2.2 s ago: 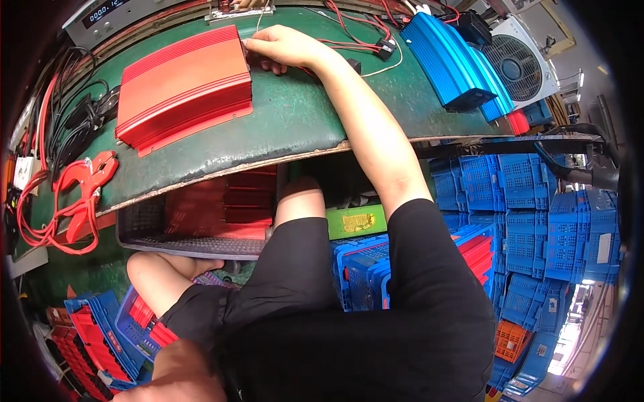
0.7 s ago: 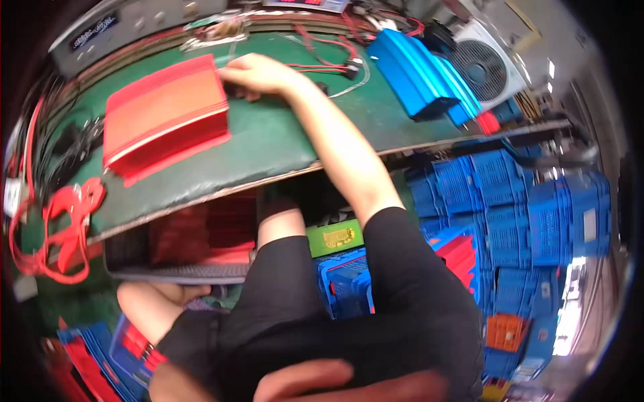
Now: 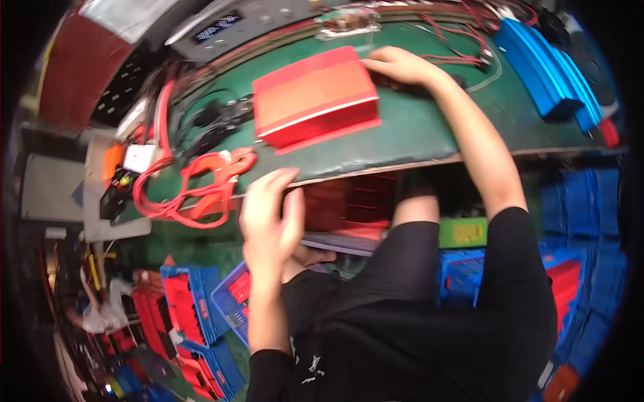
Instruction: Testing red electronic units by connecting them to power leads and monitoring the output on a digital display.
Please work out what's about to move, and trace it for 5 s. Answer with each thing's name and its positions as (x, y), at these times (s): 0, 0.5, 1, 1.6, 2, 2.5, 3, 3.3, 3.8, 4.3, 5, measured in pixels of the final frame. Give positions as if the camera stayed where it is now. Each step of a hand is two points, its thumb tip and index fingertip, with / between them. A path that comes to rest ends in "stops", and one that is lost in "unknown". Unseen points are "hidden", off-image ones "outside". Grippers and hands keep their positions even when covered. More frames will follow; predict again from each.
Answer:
red power inverter: hidden (276, 311) (276, 311) (276, 311) (283, 295) (281, 298) (223, 302) (296, 274) (431, 159) (447, 192) (526, 98)
left hand: (296, 192)/(292, 175) (311, 222)/(296, 196) (276, 281)/(281, 280) (284, 322)/(282, 324) (291, 304)/(288, 307) (279, 301)/(281, 302) (238, 316)/(237, 329) (280, 322)/(268, 332) (287, 193)/(283, 187) (325, 123)/(304, 80) (311, 120)/(294, 80)
right hand: (360, 62)/(375, 77) (352, 62)/(364, 74) (372, 39)/(373, 42) (498, 111)/(472, 109) (472, 81)/(461, 74) (412, 107)/(401, 109) (305, 244)/(301, 228) (323, 276)/(307, 240) (441, 175)/(425, 137) (468, 216)/(473, 177) (524, 72)/(531, 65)

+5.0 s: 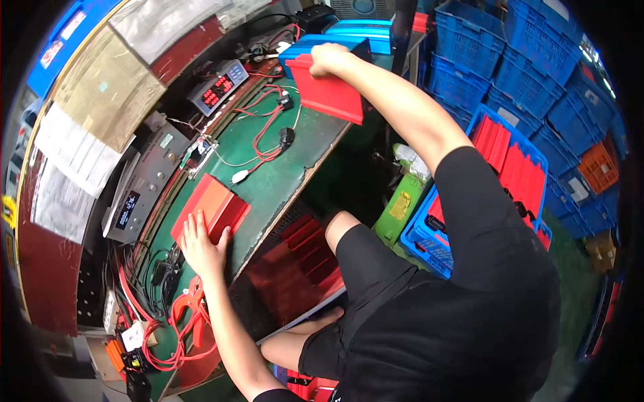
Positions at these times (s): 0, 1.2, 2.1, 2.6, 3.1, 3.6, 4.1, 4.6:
red power inverter: (212, 211) (212, 211) (212, 211) (212, 211) (200, 225) (292, 367) (312, 308) (331, 302)
left hand: (225, 228)/(197, 210) (156, 276)/(151, 265) (173, 297)/(148, 273) (198, 245)/(177, 207) (194, 256)/(152, 222) outside (294, 338)/(299, 326) (334, 331)/(325, 317)
right hand: (317, 73)/(320, 63) (208, 183)/(207, 180) (208, 190)/(202, 177) (203, 183)/(202, 180) (184, 182)/(188, 188) (238, 262)/(225, 262) (315, 297)/(314, 302) (328, 284)/(332, 293)

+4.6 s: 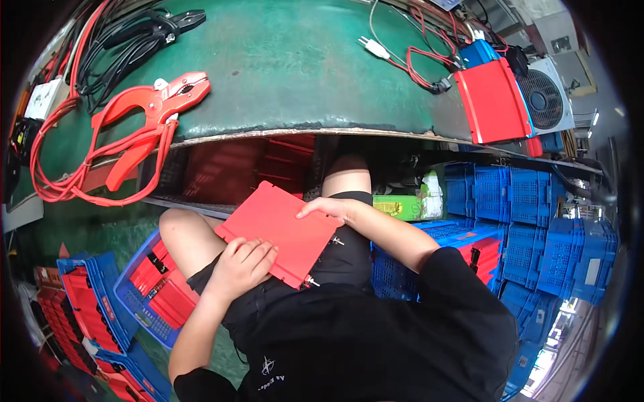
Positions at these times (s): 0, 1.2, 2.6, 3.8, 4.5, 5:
red power inverter: (279, 231) (300, 283) (303, 242) (269, 192) (272, 214) (279, 188)
left hand: (270, 270)/(275, 250) (295, 247)/(308, 253) (276, 257)/(279, 234) (248, 93)/(253, 67) (248, 103)/(237, 76) (253, 89)/(263, 61)
right hand: (296, 215)/(287, 224) (346, 285)/(318, 283) (337, 276)/(314, 249) (277, 188)/(278, 167) (288, 225)/(293, 226) (264, 206)/(265, 203)

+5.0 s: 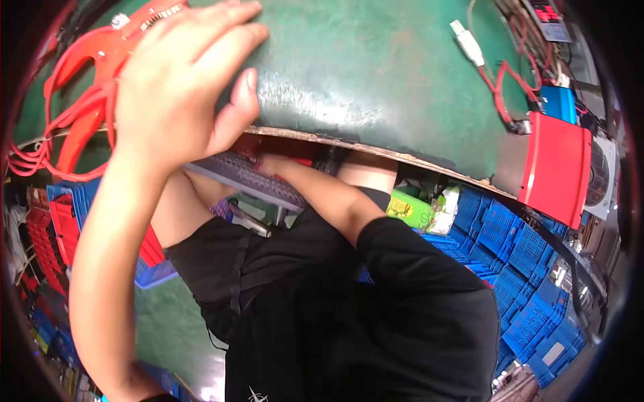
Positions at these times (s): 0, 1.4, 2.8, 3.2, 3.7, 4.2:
red power inverter: (277, 153) (271, 177) stops
red power inverter: (555, 169) (555, 169) outside outside outside outside
white plug with red wires: (467, 44) (467, 44) (467, 44) (467, 44) (451, 2) (450, 4)
left hand: (234, 68)/(257, 22) (110, 82)/(110, 49) (134, 67)/(127, 36) (124, 77)/(115, 47) (122, 79)/(112, 49) (78, 53)/(89, 32)
right hand: (256, 171)/(258, 167) (441, 49)/(462, 19) (432, 36)/outside (407, 34)/outside (445, 32)/(443, 13) outside

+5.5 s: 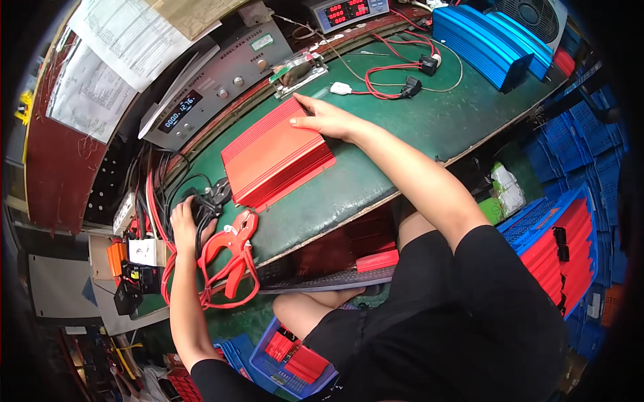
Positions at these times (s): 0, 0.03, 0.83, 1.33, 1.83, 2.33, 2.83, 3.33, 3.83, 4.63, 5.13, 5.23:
red power inverter: (278, 154) (277, 154) (294, 142) (292, 142) (292, 142) (292, 142) (285, 144) stops
red clamp with coiled red cable: (235, 239) (235, 239) (257, 261) (248, 287) stops
black clamp with black cable: (209, 202) (209, 202) (226, 190) (227, 190) (224, 189) (224, 189) (219, 188) (213, 191) (216, 184) (215, 183) (213, 184) (208, 189)
left hand: (210, 219)/(189, 194) (210, 220)/(190, 195) (227, 209)/(206, 185) (230, 205)/(207, 179) (227, 202)/(205, 183) (227, 201)/(205, 181) (221, 201)/(202, 180) (214, 207)/(194, 188) (217, 197)/(198, 177) (216, 199)/(197, 178) (218, 199)/(194, 176) (193, 202)/(179, 186)
right hand: (289, 122)/(294, 94) (289, 123)/(292, 96) (310, 93)/(305, 84) (307, 98)/(305, 84) (305, 98)/(303, 82) (307, 98)/(305, 83) (301, 101)/(300, 85) (304, 103)/(303, 84) (305, 101)/(299, 87) (303, 100)/(299, 86) (300, 101)/(296, 87) (295, 104)/(292, 89)

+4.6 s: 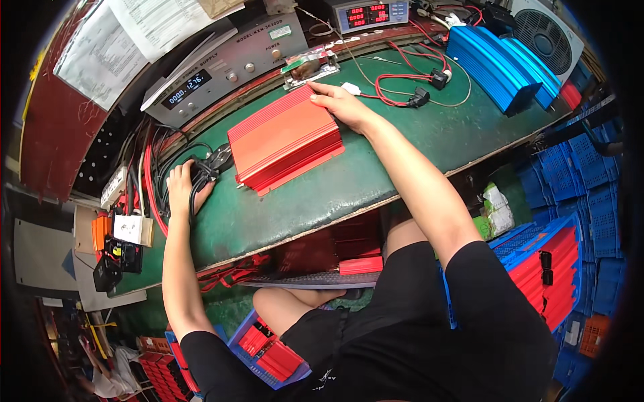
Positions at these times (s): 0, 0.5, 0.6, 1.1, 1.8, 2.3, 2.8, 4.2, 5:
red clamp with coiled red cable: (233, 273) (233, 273) (233, 273) (236, 267) (282, 320) (223, 230) (228, 225) (223, 207) (218, 205)
left hand: (208, 184)/(192, 161) (209, 185)/(189, 158) (185, 184)/(172, 166) (238, 267)/(228, 251) (187, 297)/(179, 302) (179, 261)/(174, 273) (236, 246)/(203, 214) (220, 235)/(198, 202) (214, 228)/(182, 195)

